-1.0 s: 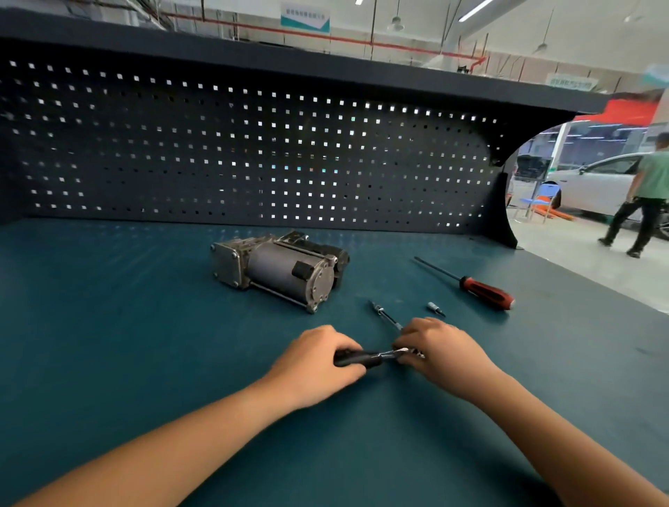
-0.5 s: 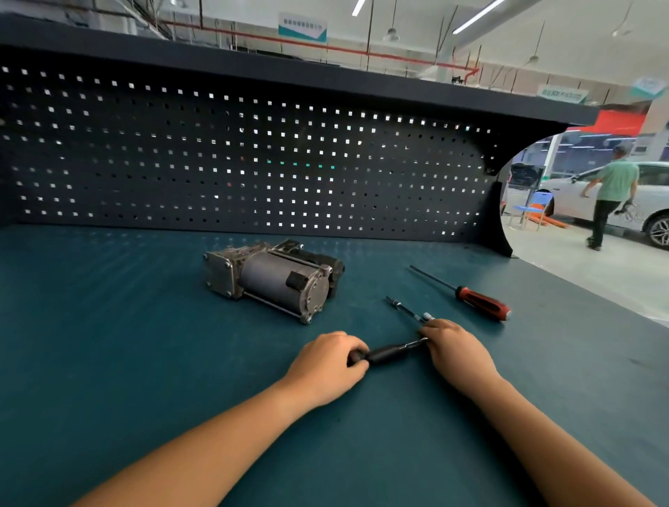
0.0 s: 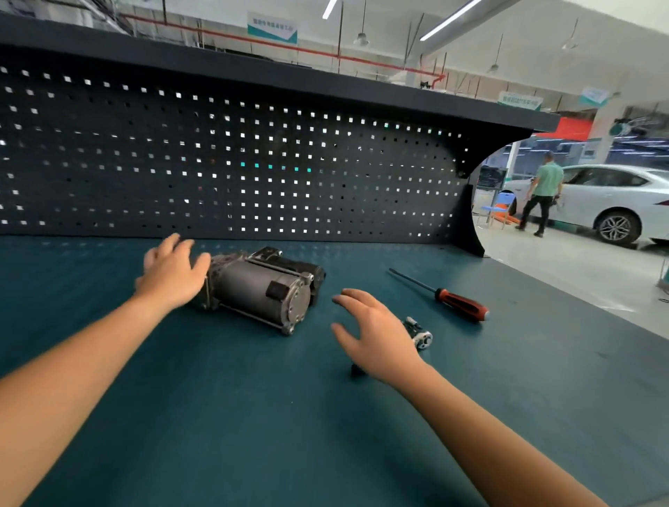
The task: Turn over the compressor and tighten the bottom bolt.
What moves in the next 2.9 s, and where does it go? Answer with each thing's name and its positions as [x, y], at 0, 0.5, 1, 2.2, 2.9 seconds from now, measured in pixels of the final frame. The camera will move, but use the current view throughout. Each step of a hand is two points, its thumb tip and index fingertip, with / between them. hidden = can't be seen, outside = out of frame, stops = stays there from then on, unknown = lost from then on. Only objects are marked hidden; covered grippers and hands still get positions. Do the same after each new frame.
gray metal compressor: [254, 286] [249, 283] [237, 291] [221, 311] [223, 314]
left hand: [203, 253]/[188, 240] [208, 265]/[190, 262] [192, 298]/[165, 285] [151, 347]/[151, 299] [136, 338]/[149, 304]
right hand: [330, 319]/[330, 288] [258, 296]/[266, 284] [275, 283]/[274, 297] [283, 292]/[270, 287] [283, 306]/[273, 299]

